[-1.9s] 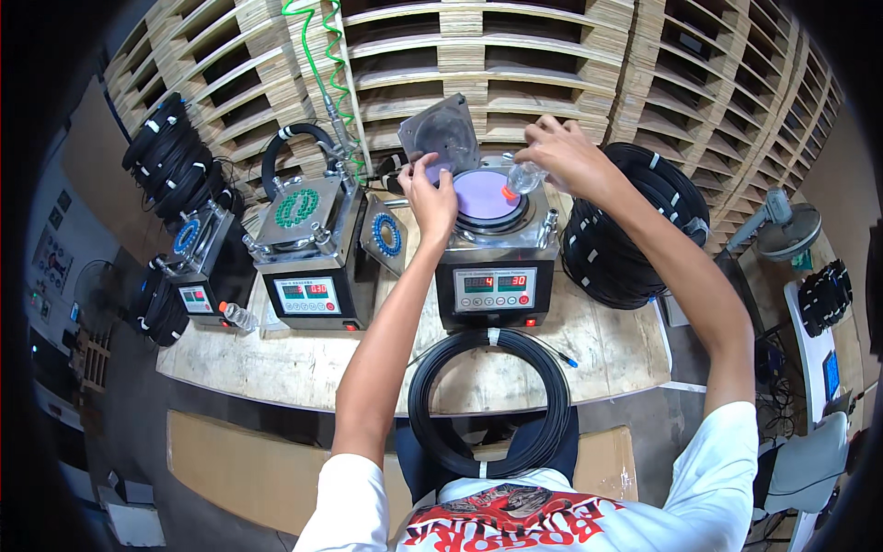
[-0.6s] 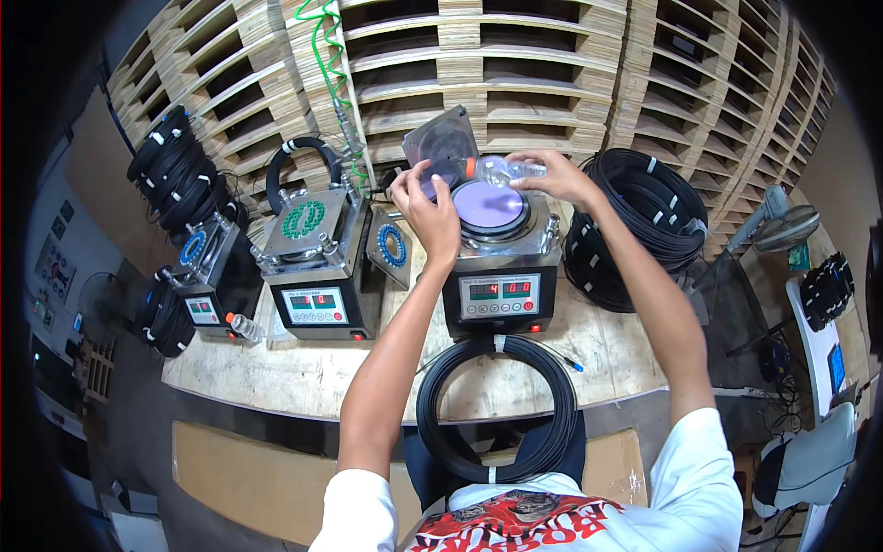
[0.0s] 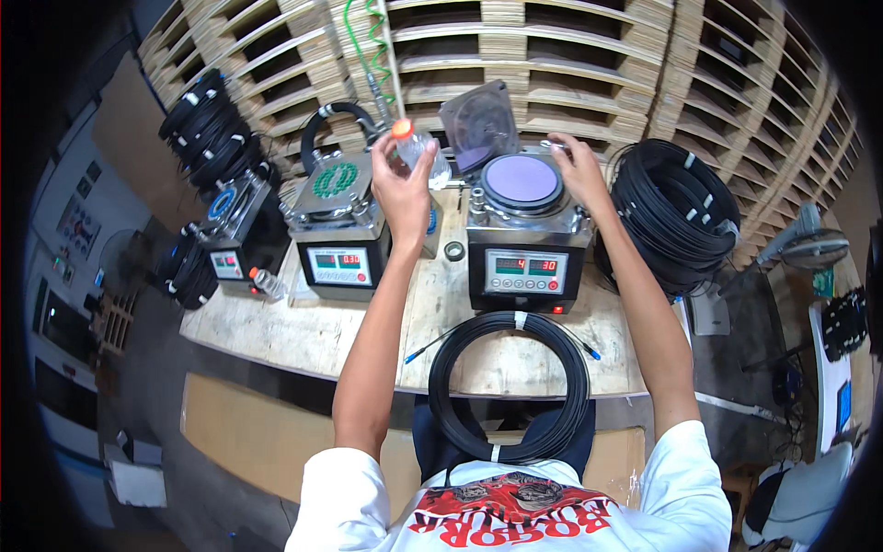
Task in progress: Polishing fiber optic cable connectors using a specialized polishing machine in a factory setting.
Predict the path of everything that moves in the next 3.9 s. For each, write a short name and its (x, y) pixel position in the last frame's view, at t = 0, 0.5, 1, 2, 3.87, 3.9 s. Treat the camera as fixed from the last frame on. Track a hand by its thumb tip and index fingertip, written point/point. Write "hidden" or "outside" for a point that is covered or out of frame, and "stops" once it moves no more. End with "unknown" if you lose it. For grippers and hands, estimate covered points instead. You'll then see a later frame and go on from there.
clear bottle with orange cap: (421, 153) (432, 273) stops
square metal polishing fixture with green slots: (480, 126) (480, 126) (479, 124) (533, 158) (522, 179) (525, 179)
left hand: (438, 148)/(405, 136) (448, 270)/(422, 254) (467, 155)/(464, 143) (483, 168)/(486, 166) (500, 137)/(489, 147) (499, 136)/(490, 144)
right hand: (555, 145)/(552, 135) (558, 150)/(555, 141) (556, 150)/(552, 143) (564, 155)/(558, 151) (549, 154)/(541, 152) (551, 153)/(543, 149)

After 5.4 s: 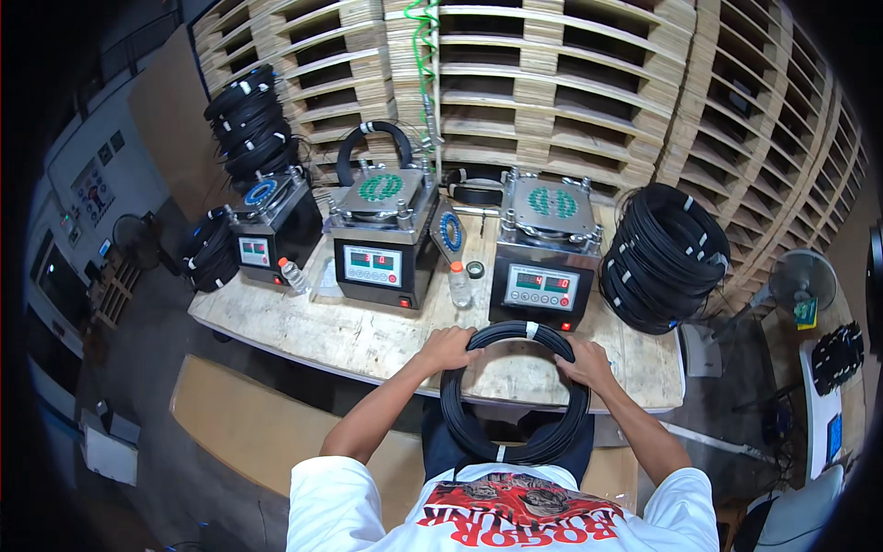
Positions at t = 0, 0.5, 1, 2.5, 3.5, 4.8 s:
black fiber cable coil with blue connectors: (515, 392) (405, 321) (360, 215) (369, 235) (365, 234) (381, 244)
left hand: (480, 353)/(468, 340) (362, 290)/(355, 278) (330, 192)/(328, 183) (334, 209)/(350, 188) (343, 125)/(351, 130) (369, 175)/(374, 169)
right hand: (557, 359)/(565, 342) (467, 285)/(472, 257) (406, 191)/(421, 172) (422, 204)/(436, 194) (437, 136)/(443, 132) (405, 186)/(404, 177)

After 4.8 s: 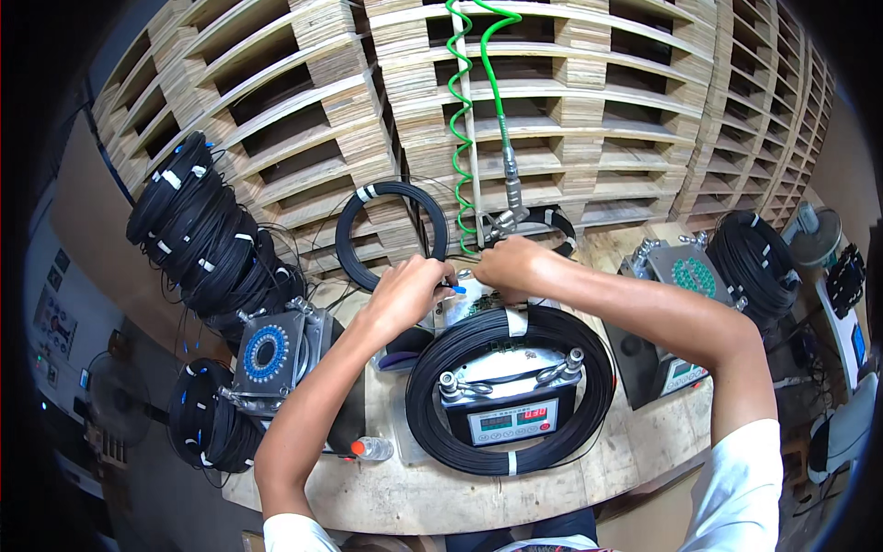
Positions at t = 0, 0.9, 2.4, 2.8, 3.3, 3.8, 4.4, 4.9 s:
left hand: (450, 296)/(450, 282) (461, 293)/(466, 282) (477, 289)/(482, 281) (484, 288)/(473, 282) (473, 281)/(489, 273) (459, 280)/(496, 272) (472, 282)/(494, 274) (472, 281)/(492, 272)
right hand: (508, 296)/(495, 281) (515, 291)/(509, 283) (508, 284)/(517, 290) (493, 268)/(506, 280) (501, 262)/(517, 250) (522, 243)/(537, 256) (531, 243)/(525, 241) (532, 243)/(521, 245)

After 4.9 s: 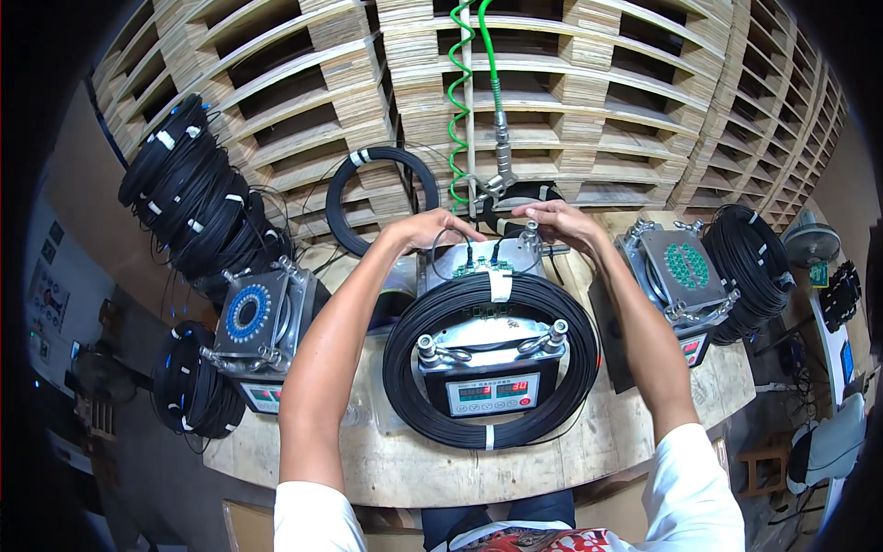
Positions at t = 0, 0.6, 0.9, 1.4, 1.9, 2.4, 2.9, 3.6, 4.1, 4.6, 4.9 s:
left hand: (462, 247)/(483, 240) (426, 220)/(435, 204) (408, 204)/(402, 209) (405, 219)/(406, 214) (408, 222)/(403, 212) (434, 324)/(437, 303) (409, 345)/(398, 339) (417, 350)/(401, 363) (418, 346)/(389, 312) stops
right hand: (526, 213)/(514, 215) (549, 232)/(552, 212) (574, 262)/(566, 258) (576, 267)/(564, 269) (578, 268)/(567, 272) (581, 265)/(569, 271) (587, 298)/(577, 289) (584, 301)/(574, 287) (568, 319)/(575, 291) (543, 355)/(552, 347) (567, 349)/(573, 336)

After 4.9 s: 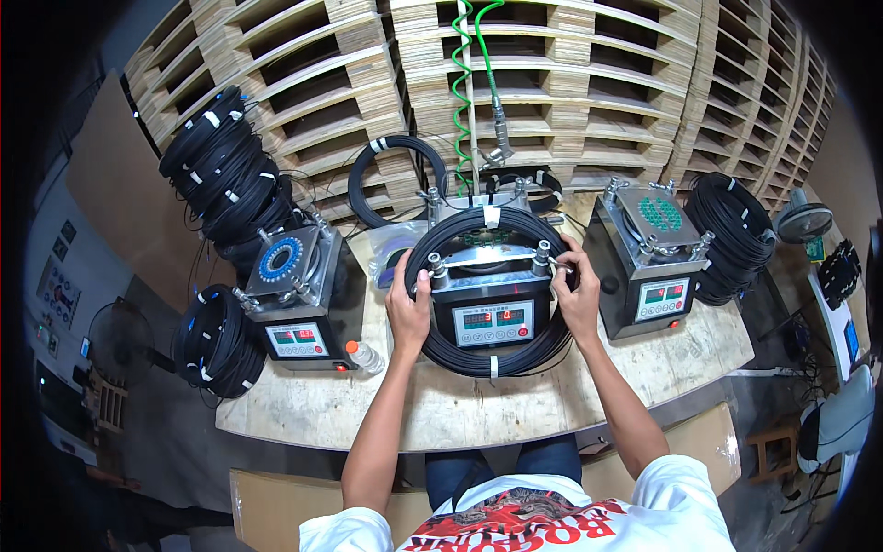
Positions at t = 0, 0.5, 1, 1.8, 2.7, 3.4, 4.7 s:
left hand: (425, 272)/(409, 252) (424, 271)/(408, 252) (425, 270)/(410, 252) (425, 271)/(411, 252) (441, 282)/(412, 253) (448, 272)/(418, 244) (401, 184)/(402, 207)
right hand: (555, 277)/(558, 264) (565, 264)/(571, 251) (562, 269)/(567, 257) (518, 329)/(504, 296) (574, 229)/(560, 222) (575, 244)/(559, 236) (542, 176)/(542, 185)

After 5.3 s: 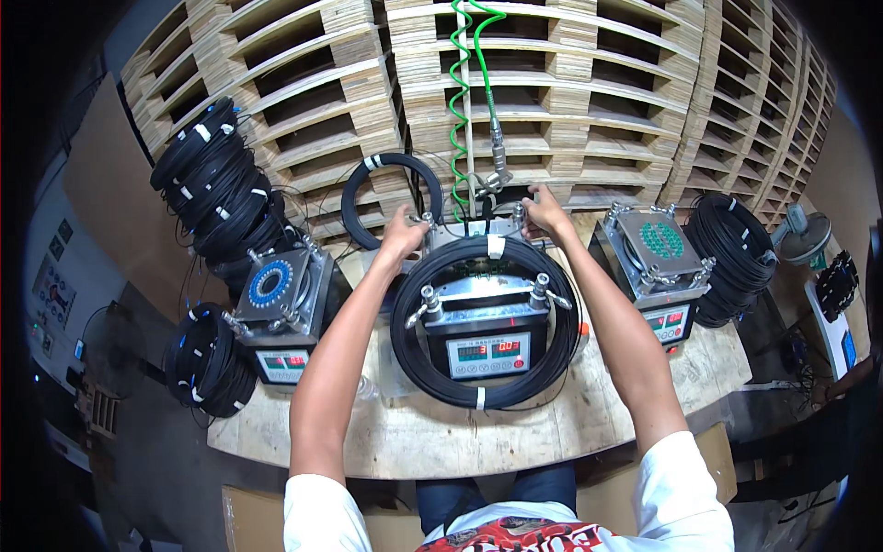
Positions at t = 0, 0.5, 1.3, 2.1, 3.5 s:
left hand: (431, 222)/(411, 207) (432, 204)/(408, 199) (430, 219)/(419, 199) (449, 213)/(429, 197) (445, 225)/(423, 199)
right hand: (524, 200)/(530, 193) (521, 199)/(523, 199) (527, 204)/(524, 210) (522, 205)/(532, 201) (517, 210)/(521, 202)

